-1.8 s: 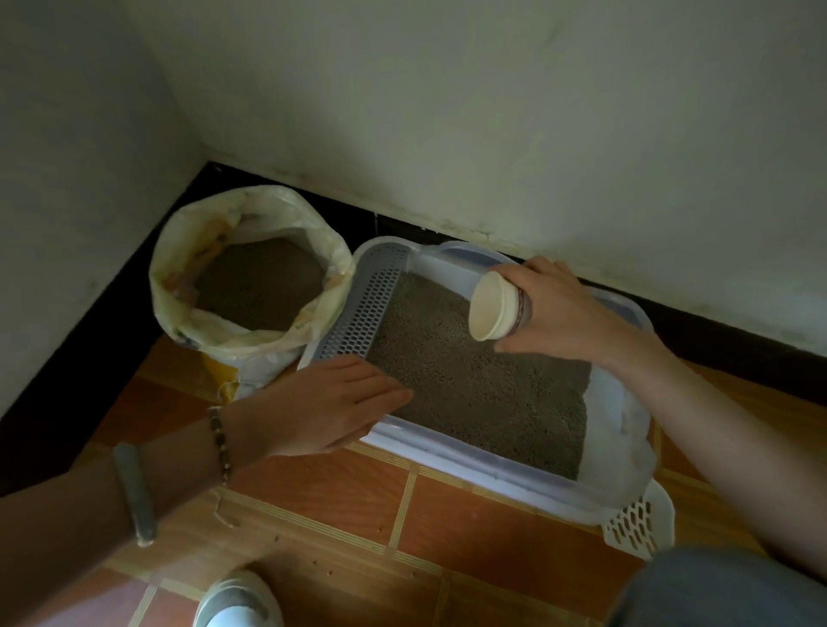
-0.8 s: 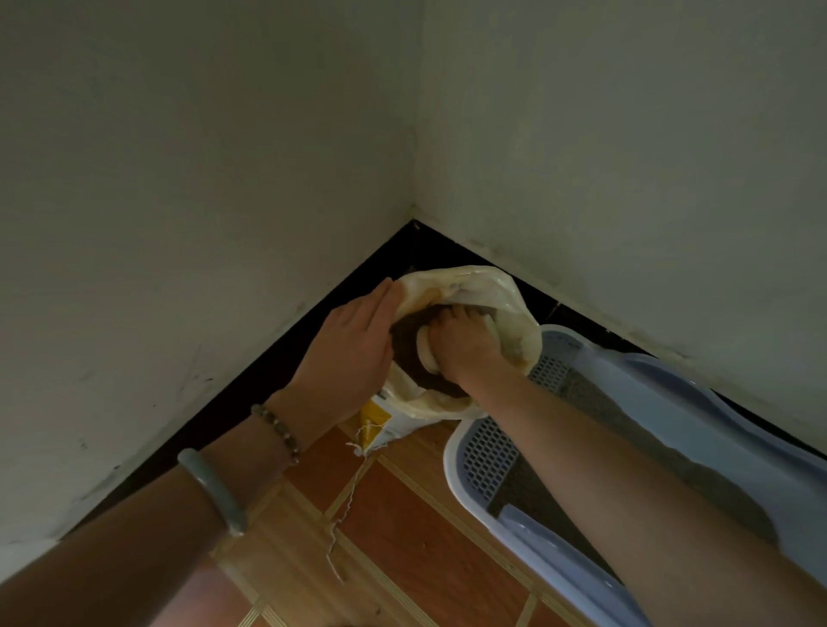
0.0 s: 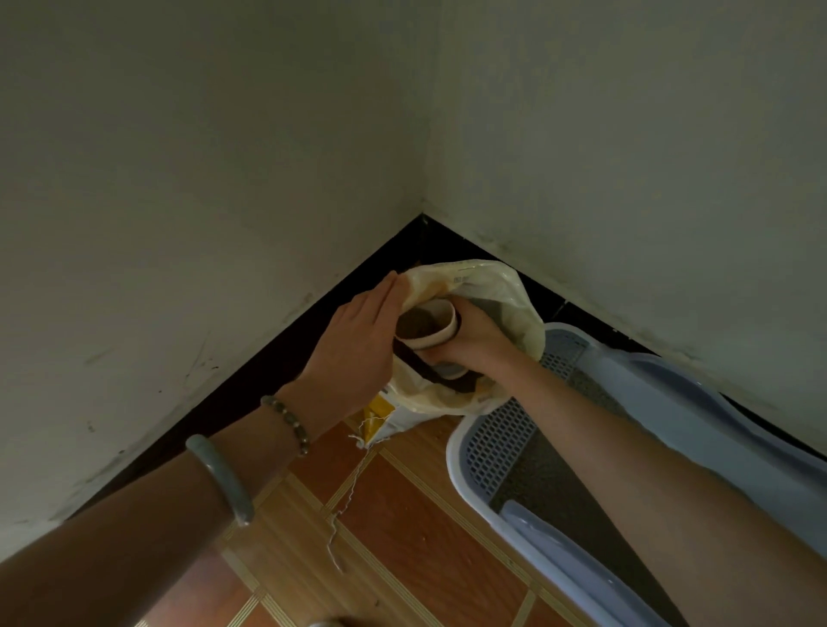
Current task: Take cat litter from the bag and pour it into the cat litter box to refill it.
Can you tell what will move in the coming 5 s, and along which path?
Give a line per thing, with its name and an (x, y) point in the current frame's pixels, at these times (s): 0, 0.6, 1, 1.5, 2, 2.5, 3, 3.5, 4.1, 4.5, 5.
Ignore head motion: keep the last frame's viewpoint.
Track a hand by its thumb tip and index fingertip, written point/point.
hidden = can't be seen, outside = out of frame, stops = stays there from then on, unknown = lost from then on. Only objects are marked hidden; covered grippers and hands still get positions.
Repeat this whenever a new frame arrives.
white paper cup: (432, 334) (485, 320) (685, 396) (805, 510) outside outside (799, 583) (638, 393) (445, 328) (430, 329) (428, 345)
left hand: (371, 341)/(394, 285) (412, 348)/(409, 289) (593, 537)/(621, 480) (661, 623)/(655, 605) outside/(653, 623) outside/(655, 624) outside/(653, 622) (578, 512)/(574, 491) (380, 428)/(417, 390) (384, 438)/(415, 393) (351, 468)/(361, 410)
right hand: (414, 356)/(427, 303) (486, 355)/(510, 283) (698, 440)/(747, 365) outside outside outside outside/(813, 534) (665, 458)/(680, 363) (438, 373)/(458, 311) (423, 367)/(442, 312) (429, 363)/(425, 306)

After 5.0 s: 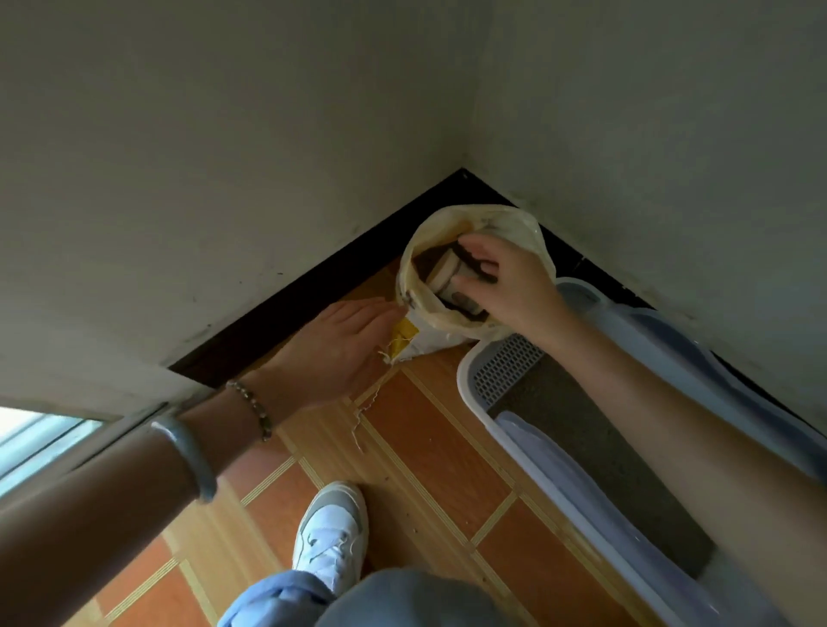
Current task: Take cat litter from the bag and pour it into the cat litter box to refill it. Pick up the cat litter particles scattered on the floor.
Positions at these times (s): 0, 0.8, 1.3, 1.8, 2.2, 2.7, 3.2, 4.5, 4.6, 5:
small bunch of cat litter granules: hidden hidden hidden hidden hidden hidden hidden hidden (330, 534) (309, 542)
left hand: (383, 348)/(395, 310) (285, 498)/(301, 447) (295, 504)/(295, 473) (304, 520)/(355, 506) (280, 541)/(313, 528) (298, 563)/(325, 533) (317, 549)/(319, 501) (318, 478)/(350, 469) (314, 479)/(349, 474) (297, 489)/(328, 477)
right hand: (453, 276)/(456, 232) (405, 496)/(401, 469) (406, 520)/(403, 513) (328, 562)/(331, 557) (387, 492)/(388, 475) (388, 488)/(391, 469) (390, 478)/(387, 474) (330, 512)/(335, 507) (347, 500)/(347, 491) (420, 458)/(415, 447)

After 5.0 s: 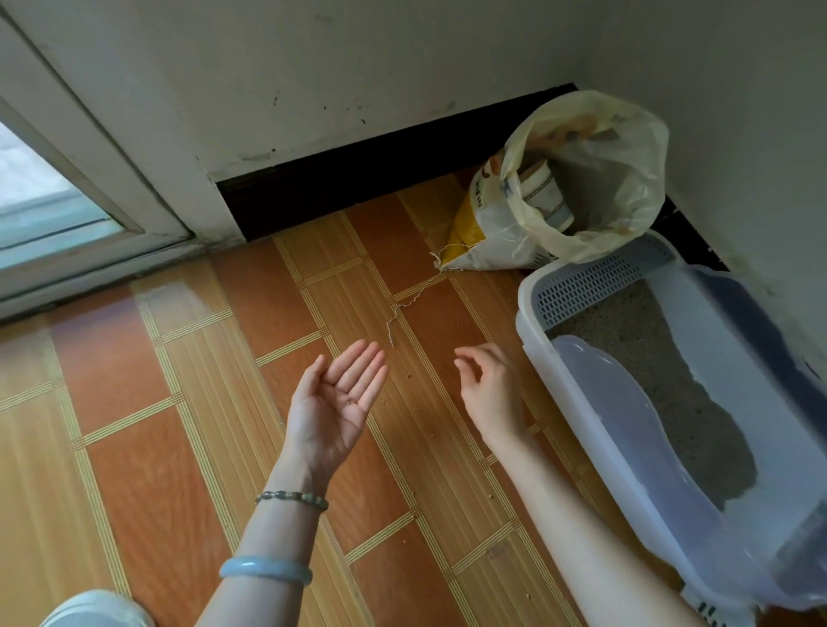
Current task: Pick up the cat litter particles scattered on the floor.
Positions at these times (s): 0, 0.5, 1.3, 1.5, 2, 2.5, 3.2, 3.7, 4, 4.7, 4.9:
small bunch of cat litter granules: (339, 407) (324, 416) (330, 420) (333, 422) (312, 425) (314, 427) (341, 420) (356, 425) (356, 423) (353, 424) (343, 428)
left hand: (333, 353)/(375, 346) (320, 366)/(358, 354) (321, 372)/(362, 361) (326, 369)/(368, 358) (308, 375)/(345, 366) (308, 378)/(349, 368) (336, 368)/(378, 361) (352, 373)/(395, 368) (352, 372)/(392, 368) (353, 377)/(389, 369) (342, 382)/(379, 373)
right hand: (460, 362)/(456, 351) (407, 386)/(404, 377) (380, 371)/(380, 377) (341, 391)/(336, 396) (388, 411)/(387, 397) (394, 406)/(389, 405) (366, 391)/(362, 387) (471, 358)/(471, 350) (468, 354)/(467, 351) (433, 388)/(431, 378) (423, 420)/(421, 406)

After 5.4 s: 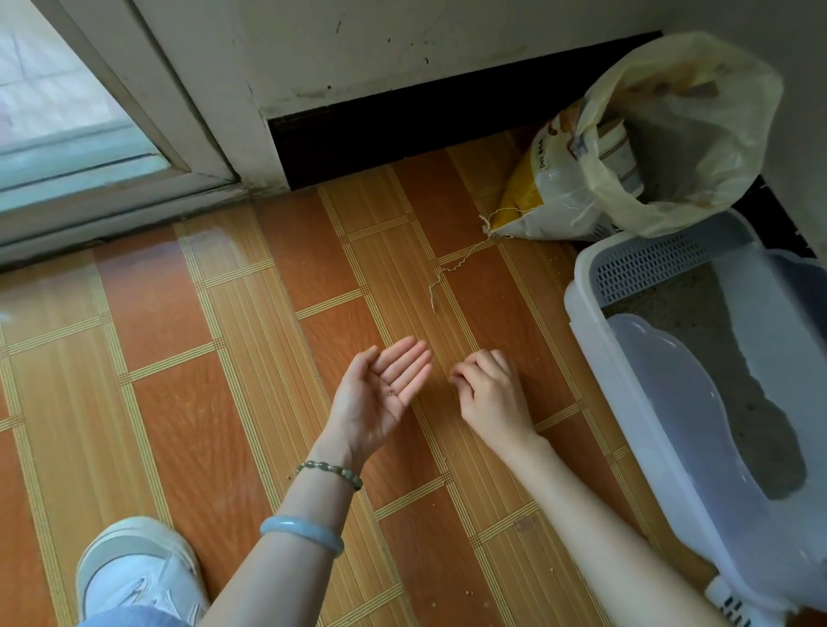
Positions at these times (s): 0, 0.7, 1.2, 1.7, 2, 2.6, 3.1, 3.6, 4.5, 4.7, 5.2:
small bunch of cat litter granules: (384, 397) (398, 392) (392, 395) (400, 403) (393, 402) (403, 406) (399, 403) (400, 404) (271, 397) (210, 415) (223, 422)
left hand: (385, 348)/(424, 342) (399, 342)/(441, 340) (395, 348)/(433, 347) (402, 357)/(439, 356) (395, 358)/(432, 355) (400, 363)/(439, 361) (402, 357)/(441, 357) (401, 362)/(438, 362) (266, 346)/(297, 327) (200, 366)/(230, 341) (215, 377)/(246, 357)
right hand: (459, 379)/(456, 377) (432, 351)/(428, 347) (474, 417)/(475, 404) (476, 401)/(472, 405) (472, 409)/(470, 393) (422, 377)/(423, 379) (512, 299)/(509, 286) (510, 294)/(506, 292) (341, 421)/(338, 412) (292, 489)/(286, 475) (308, 475)/(296, 479)

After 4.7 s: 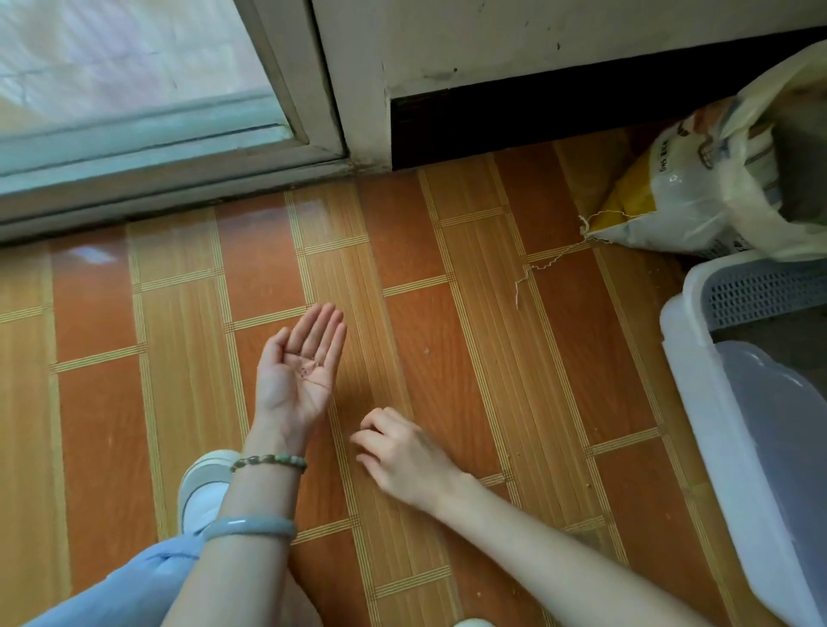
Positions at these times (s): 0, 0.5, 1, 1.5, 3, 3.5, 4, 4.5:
small bunch of cat litter granules: (305, 372) (312, 381) (427, 390) (421, 399) (472, 394) (465, 398) (472, 370) (498, 341)
left hand: (302, 327)/(330, 308) (309, 339)/(341, 325) (427, 342)/(459, 352) (430, 351)/(471, 353) (476, 346)/(524, 357) (472, 357)/(515, 363) (473, 337)/(517, 341) (499, 295)/(538, 310)
right hand: (362, 455)/(357, 441) (375, 445)/(365, 446) (434, 361)/(429, 366) (513, 458)/(504, 446) (562, 350)/(552, 339) (632, 377)/(633, 364) (611, 360)/(605, 357) (527, 308)/(505, 307)

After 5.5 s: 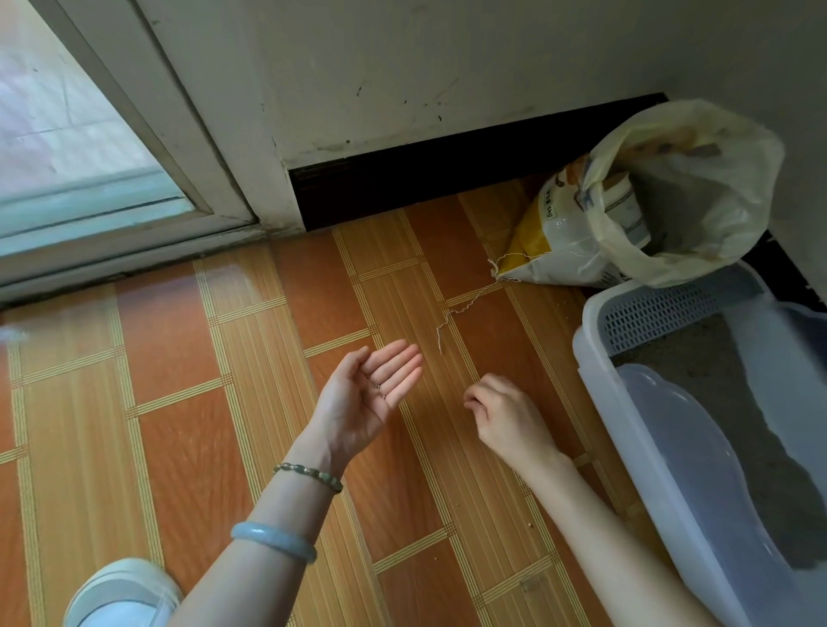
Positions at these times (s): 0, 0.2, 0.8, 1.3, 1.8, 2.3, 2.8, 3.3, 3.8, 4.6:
small bunch of cat litter granules: (373, 392) (373, 392) (388, 400) (350, 393) (353, 400) (378, 409) (389, 393) (400, 377) (395, 378) (386, 374)
left hand: (377, 349)/(416, 347) (375, 352)/(415, 350) (392, 359)/(431, 361) (353, 352)/(389, 345) (354, 361)/(390, 355) (373, 371)/(404, 376) (386, 365)/(424, 361) (397, 337)/(433, 334) (397, 336)/(438, 336) (388, 331)/(428, 331)
right hand: (473, 404)/(466, 404) (477, 408)/(467, 406) (418, 386)/(403, 383) (431, 406)/(425, 393) (444, 414)/(431, 414) (396, 391)/(388, 395) (378, 397)/(395, 407) (502, 317)/(497, 299) (542, 332)/(565, 308) (535, 324)/(535, 328)

